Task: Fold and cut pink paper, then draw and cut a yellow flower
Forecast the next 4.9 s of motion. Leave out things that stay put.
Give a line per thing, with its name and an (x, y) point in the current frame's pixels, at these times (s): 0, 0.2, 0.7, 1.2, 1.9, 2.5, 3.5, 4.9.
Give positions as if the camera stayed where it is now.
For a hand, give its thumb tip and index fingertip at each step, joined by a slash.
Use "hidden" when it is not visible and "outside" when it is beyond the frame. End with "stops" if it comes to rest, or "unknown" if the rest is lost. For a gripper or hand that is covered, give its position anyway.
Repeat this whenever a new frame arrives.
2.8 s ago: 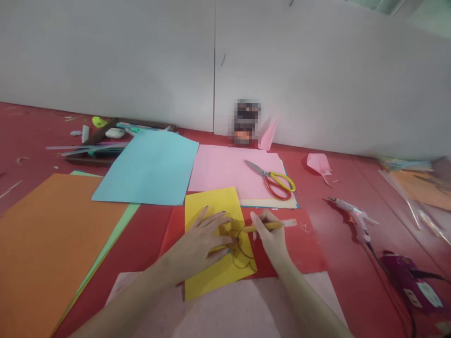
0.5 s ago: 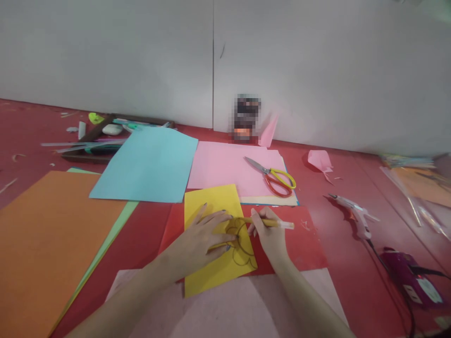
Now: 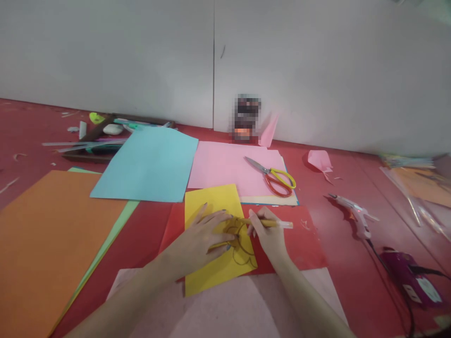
left hand: (225, 247)/(236, 241) (226, 247)/(236, 242) (226, 246)/(236, 241) (226, 247)/(236, 241) (225, 247)/(236, 242) (227, 247)/(236, 242) (208, 216)/(214, 201) (218, 228)/(227, 218)
right hand: (251, 211)/(257, 226) (251, 212)/(256, 226) (252, 210)/(258, 225) (251, 211)/(256, 226) (255, 211)/(261, 226) (257, 210)/(263, 227) (265, 206)/(261, 206) (253, 211)/(259, 224)

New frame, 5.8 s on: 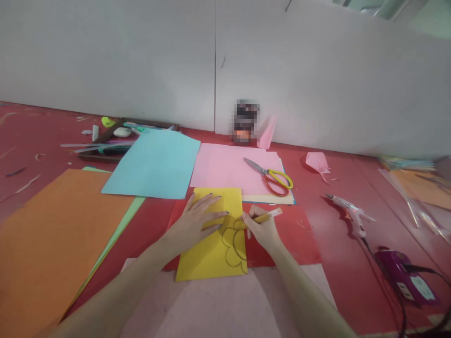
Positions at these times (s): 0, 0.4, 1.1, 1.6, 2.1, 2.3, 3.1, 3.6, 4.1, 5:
right hand: (243, 213)/(254, 225) (243, 213)/(253, 225) (246, 210)/(255, 222) (250, 209)/(258, 223) (252, 209)/(259, 223) (253, 208)/(260, 223) (255, 209)/(262, 222) stops

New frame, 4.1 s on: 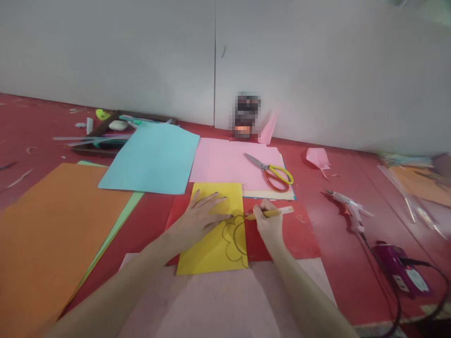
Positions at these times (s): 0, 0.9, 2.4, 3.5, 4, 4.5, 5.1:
yellow paper with flower drawing: (214, 228) (215, 228) (212, 228) (221, 210) (247, 156) (224, 150) (218, 147)
yellow marker pen: (269, 213) (269, 213) (280, 177) (305, 182) stops
left hand: (218, 220)/(230, 219) (218, 221)/(230, 219) (210, 208)/(216, 206) (198, 193)/(196, 178) (239, 175)/(241, 174) (225, 167)/(220, 165) (220, 164)/(217, 161)
right hand: (256, 205)/(264, 218) (257, 205)/(265, 217) (283, 181)/(277, 174) (248, 186)/(251, 191) (277, 156)/(272, 167) (278, 179)/(276, 173) (274, 181)/(271, 172)

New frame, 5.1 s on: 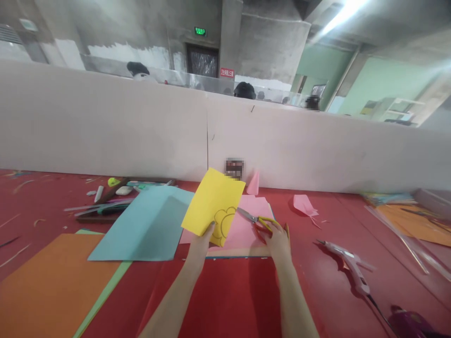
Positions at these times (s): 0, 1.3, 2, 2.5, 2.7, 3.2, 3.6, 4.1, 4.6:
yellow paper with flower drawing: (214, 206) (191, 206) (204, 214) stops
scissors with red and yellow handles: (259, 222) (244, 251) (240, 256) stops
left hand: (216, 222)/(213, 219) (200, 227)/(197, 218) (212, 241)/(209, 232) (213, 242)/(209, 233) stops
right hand: (271, 233)/(266, 223) (241, 249)/(231, 256) (232, 256)/(231, 269) (233, 256)/(232, 270) (235, 255)/(233, 271) (236, 252)/(234, 269) (237, 253)/(234, 268) (236, 253)/(233, 268) (237, 252)/(237, 271)

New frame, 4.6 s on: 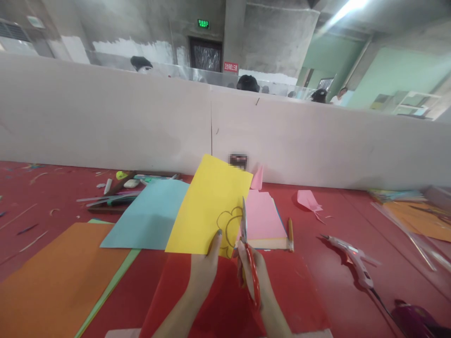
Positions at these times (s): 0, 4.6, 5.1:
yellow paper with flower drawing: (211, 207) hidden (198, 223)
scissors with red and yellow handles: (246, 247) (232, 258) (231, 258)
right hand: (240, 242)/(240, 260) (228, 262)/(218, 247) (226, 261)/(219, 245)

